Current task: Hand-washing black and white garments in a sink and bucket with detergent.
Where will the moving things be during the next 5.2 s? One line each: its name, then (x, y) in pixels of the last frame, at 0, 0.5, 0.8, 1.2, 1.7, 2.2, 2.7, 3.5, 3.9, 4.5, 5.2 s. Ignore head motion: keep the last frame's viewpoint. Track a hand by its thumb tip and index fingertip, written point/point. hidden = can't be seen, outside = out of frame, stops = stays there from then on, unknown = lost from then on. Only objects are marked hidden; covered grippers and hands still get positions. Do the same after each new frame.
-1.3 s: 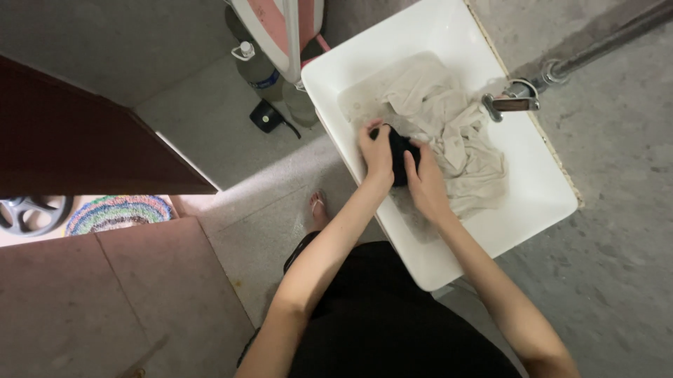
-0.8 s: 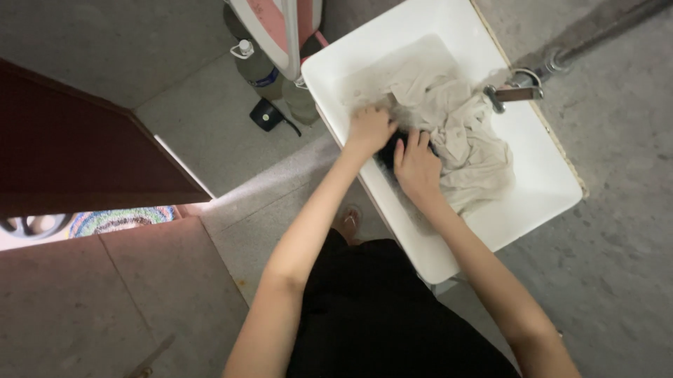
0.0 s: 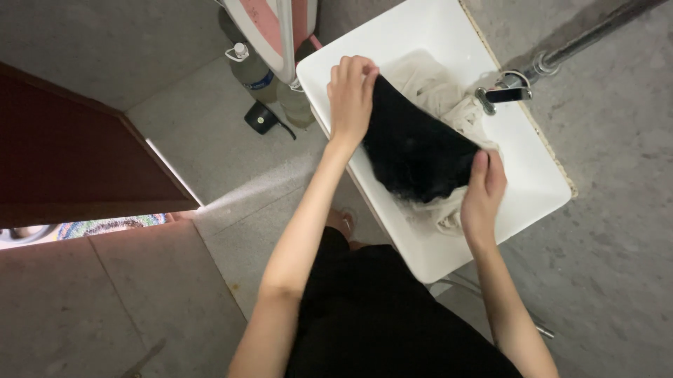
black garment: (419, 147) (395, 150) (388, 142) (405, 135) (387, 156) (386, 155) (388, 148) (396, 135) (389, 124) (396, 136) (392, 141)
left hand: (376, 70)/(372, 69) (384, 152)/(381, 130) (379, 131)/(382, 125) (370, 67)/(374, 63) (379, 129)/(378, 113) (392, 127)/(390, 114) (370, 90)/(376, 98) (387, 74)/(385, 85) (366, 122)/(383, 97) (384, 126)/(386, 117) (409, 95)/(407, 115)
right hand: (479, 154)/(473, 163) (392, 152)/(398, 148) (400, 148)/(407, 144) (455, 153)/(450, 159) (385, 150)/(396, 150) (390, 151)/(396, 146) (425, 173)/(420, 175) (454, 113)/(449, 121) (392, 145)/(400, 129) (434, 128)/(427, 136) (411, 113)/(407, 120)

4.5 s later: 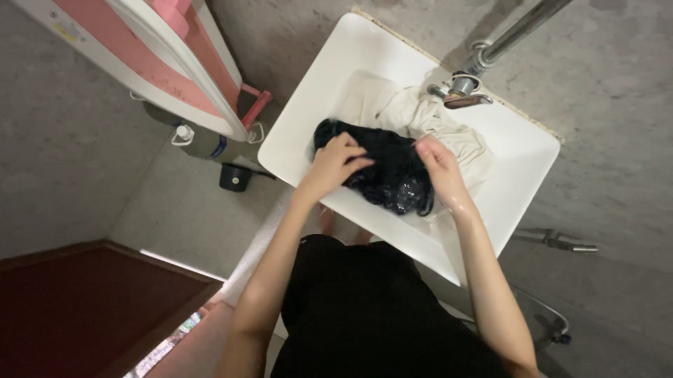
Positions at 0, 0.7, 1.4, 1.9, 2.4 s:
black garment: (383, 168) (381, 173) (437, 167) (419, 179) (407, 161)
left hand: (368, 165)/(364, 154) (374, 123)/(381, 138) (421, 159)/(435, 125) (410, 183)/(413, 139) (403, 137)/(402, 132)
right hand: (415, 146)/(411, 154) (389, 147)/(387, 151) (500, 200)/(462, 186) (432, 173)/(424, 168) (426, 169)/(426, 154)

